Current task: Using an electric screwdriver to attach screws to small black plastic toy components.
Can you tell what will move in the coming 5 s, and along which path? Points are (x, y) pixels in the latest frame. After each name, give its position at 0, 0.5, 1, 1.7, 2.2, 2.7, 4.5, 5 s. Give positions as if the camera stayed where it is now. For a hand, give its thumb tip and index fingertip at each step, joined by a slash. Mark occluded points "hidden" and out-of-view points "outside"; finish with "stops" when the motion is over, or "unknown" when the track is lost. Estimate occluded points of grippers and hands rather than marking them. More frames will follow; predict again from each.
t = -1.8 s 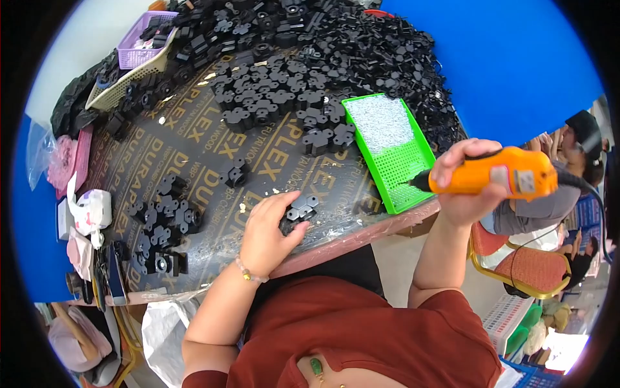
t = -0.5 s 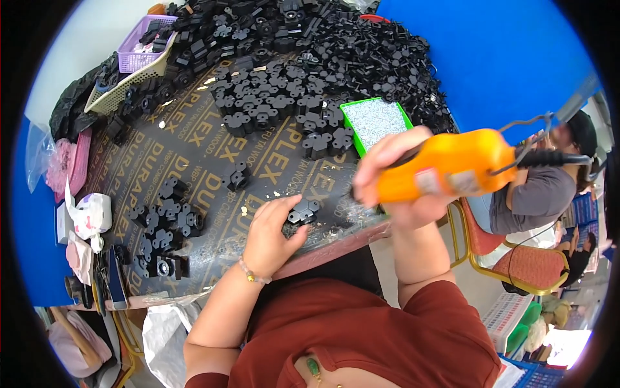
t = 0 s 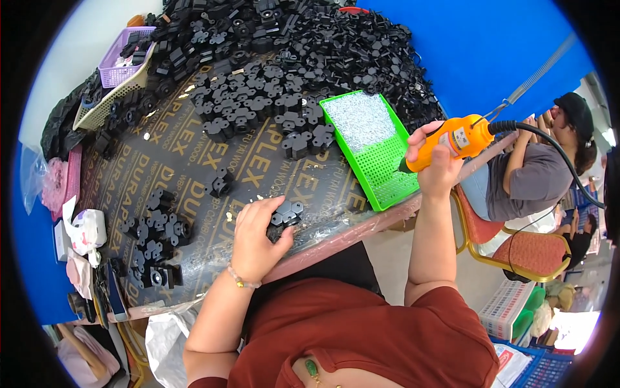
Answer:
orange electric screwdriver: (450, 143) (474, 170) (347, 178) (300, 181) (413, 197) (464, 139) (328, 157) (441, 131)
black plastic toy component: (286, 215) (285, 215) (278, 219) (277, 226) (214, 232) (181, 233) stops
black plastic toy component: (220, 182) (220, 182) (220, 182) (220, 182) (220, 182) hidden (281, 217) (283, 215)
left hand: (288, 230)/(281, 200) (288, 231)/(279, 202) (291, 230)/(283, 202) (294, 228)/(286, 207) (227, 239)/(211, 219) (231, 202)/(222, 167) (289, 229)/(279, 201) (287, 229)/(277, 200)
right hand: (437, 146)/(431, 126) (495, 205)/(450, 139) (346, 232)/(285, 179) (268, 237)/(257, 186) (452, 249)/(367, 172) (460, 140)/(445, 122) (299, 199)/(286, 161) (422, 139)/(393, 118)

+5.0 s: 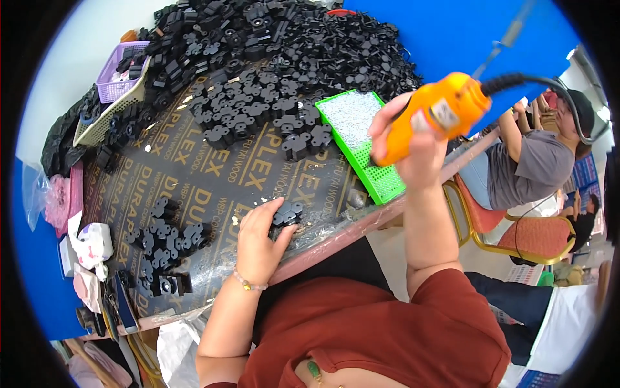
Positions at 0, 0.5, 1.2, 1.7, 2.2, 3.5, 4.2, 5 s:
orange electric screwdriver: (431, 118) (445, 118) (465, 128) (319, 166) (297, 176) (446, 122) (447, 121) (340, 155)
black plastic toy component: (287, 215) (286, 214) (287, 215) (282, 218) (284, 221) (195, 237) stops
left hand: (292, 228)/(281, 201) (291, 227)/(281, 199) (294, 228)/(281, 200) (296, 229)/(281, 200) (299, 226)/(286, 204) (278, 226)/(264, 201) (281, 230)/(269, 203) (286, 230)/(274, 204)
right hand: (413, 127)/(385, 111) (440, 121)/(424, 106) (473, 128)/(440, 108) (310, 213)/(265, 173) (269, 222)/(261, 179) (437, 120)/(428, 109) (440, 122)/(428, 108) (334, 196)/(287, 161)

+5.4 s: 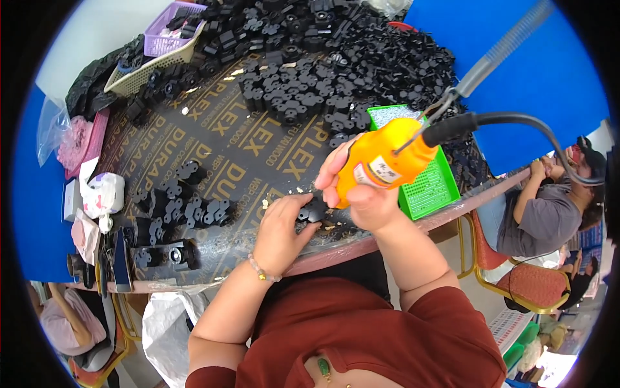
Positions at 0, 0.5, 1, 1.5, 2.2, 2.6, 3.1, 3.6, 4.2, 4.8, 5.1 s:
orange electric screwdriver: (383, 161) (498, 169) (486, 153) (501, 172) (490, 184) (494, 173) (496, 167) (486, 166) (492, 175) (493, 184) (494, 178)
white paper tissue: (88, 171) (88, 171) (88, 171) (88, 171) (88, 171) (88, 171) (88, 172) (299, 246) (368, 379) (311, 386) (307, 233)
left hand: (314, 226)/(310, 200) (336, 320)/(355, 288) outside outside (327, 381)/(337, 383) (314, 382)/(333, 375) (90, 173)/(68, 176) (263, 267)/(273, 244) outside outside (258, 213)/(293, 194)
right hand: (356, 191)/(338, 159) (489, 169)/(471, 145) (480, 148)/(472, 137) (510, 167)/(498, 146) (505, 200)/(477, 154) (499, 171)/(489, 150) (496, 162)/(488, 147) (484, 164)/(480, 148) (492, 176)/(483, 154) (492, 186)/(484, 163) (492, 180)/(485, 159)

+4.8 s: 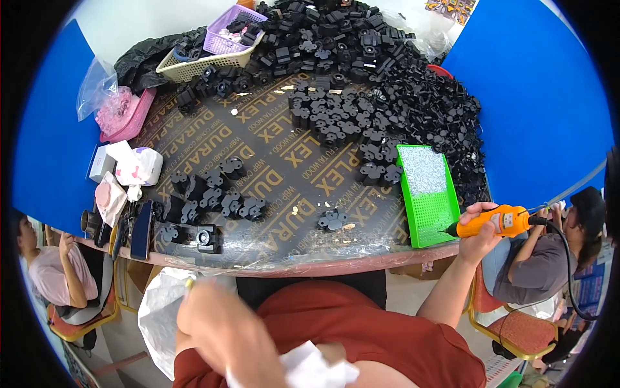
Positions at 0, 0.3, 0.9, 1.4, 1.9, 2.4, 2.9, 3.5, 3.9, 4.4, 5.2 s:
orange electric screwdriver: (492, 223) (494, 218) (489, 218) (490, 219) (493, 218) (494, 218) (493, 218) (488, 212) (489, 211) (485, 207) (484, 206)
white paper tissue: (310, 369) (327, 240) (349, 299) (375, 364) (353, 359) (270, 364) (293, 225) (244, 295) (196, 363) (195, 224) (109, 196)
left hand: (223, 376)/outside (294, 214)/(323, 205) outside outside outside (282, 386)/outside (304, 236)/(312, 207) outside outside (199, 220)/(200, 207) (98, 190)/(101, 182)
right hand: (490, 224)/(487, 204) (491, 219)/(488, 200) (486, 221)/(484, 200) (489, 222)/(486, 199) (491, 222)/(488, 198) (493, 223)/(488, 198) (493, 223)/(488, 197) (487, 216)/(483, 191) (488, 212)/(484, 189) (486, 209)/(479, 186) (484, 207)/(479, 185)

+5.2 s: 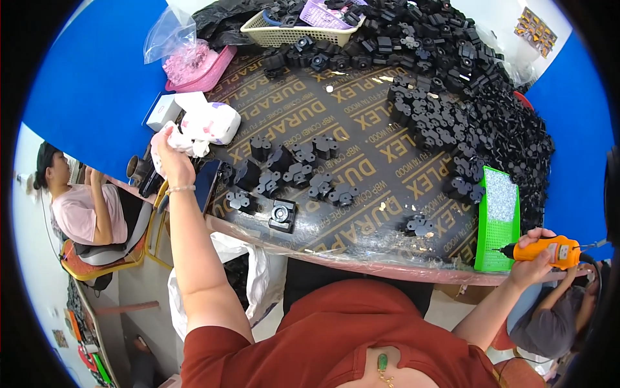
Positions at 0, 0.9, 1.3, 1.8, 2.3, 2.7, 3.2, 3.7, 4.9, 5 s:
orange electric screwdriver: (544, 251) (544, 253) (551, 267) (531, 247) (527, 244) (531, 250) (528, 251) (528, 252) (501, 214) (500, 214)
white paper tissue: (174, 143) (204, 147) (206, 147) stops
left hand: (163, 134)/(168, 126) (201, 149)/(205, 140) (218, 145)/(227, 133) (421, 248)/(432, 212) (421, 238)/(426, 230) (422, 239)/(428, 232) (419, 237)/(423, 232) (418, 236)/(422, 232) (416, 237)/(415, 231) (416, 237)/(415, 231)
right hand: (545, 252)/(544, 230) (545, 253)/(543, 231) (551, 273)/(553, 245) (534, 276)/(519, 220) (531, 287)/(515, 219) (540, 295)/(527, 228) (534, 296)/(520, 228) (530, 294)/(518, 227) (482, 225)/(470, 194) (481, 224)/(470, 194)

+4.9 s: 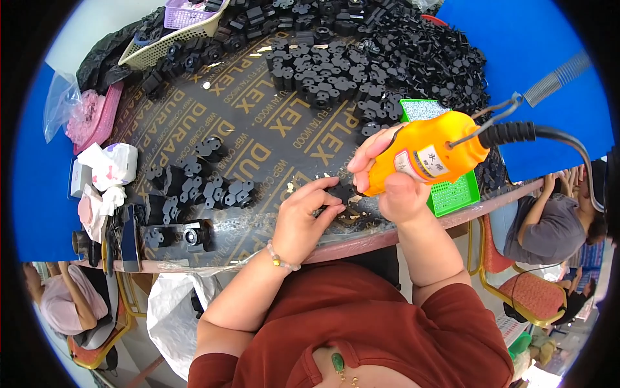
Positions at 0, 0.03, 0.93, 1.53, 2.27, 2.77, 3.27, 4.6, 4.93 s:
orange electric screwdriver: (422, 155) (422, 156) (500, 201) (510, 225) (436, 164) (398, 166) (397, 176) (508, 229) (523, 208)
black plastic toy component: (340, 193) (340, 193) (341, 197) (346, 203) (338, 201) (332, 206) (342, 205) (250, 190) (250, 190)
left hand: (340, 207)/(336, 201) (340, 207)/(336, 201) (342, 218)/(338, 211) (343, 225)/(342, 220) (337, 217)/(324, 211) (339, 215)/(326, 212) (344, 217)/(334, 213) (380, 239)/(384, 221) (374, 152)/(369, 120)
right hand: (393, 183)/(373, 142) (391, 182)/(373, 142) (523, 252)/(478, 169) (534, 285)/(507, 195) (422, 202)/(364, 149) (362, 202)/(345, 158) (373, 206)/(351, 164) (523, 268)/(487, 210) (534, 245)/(505, 184)

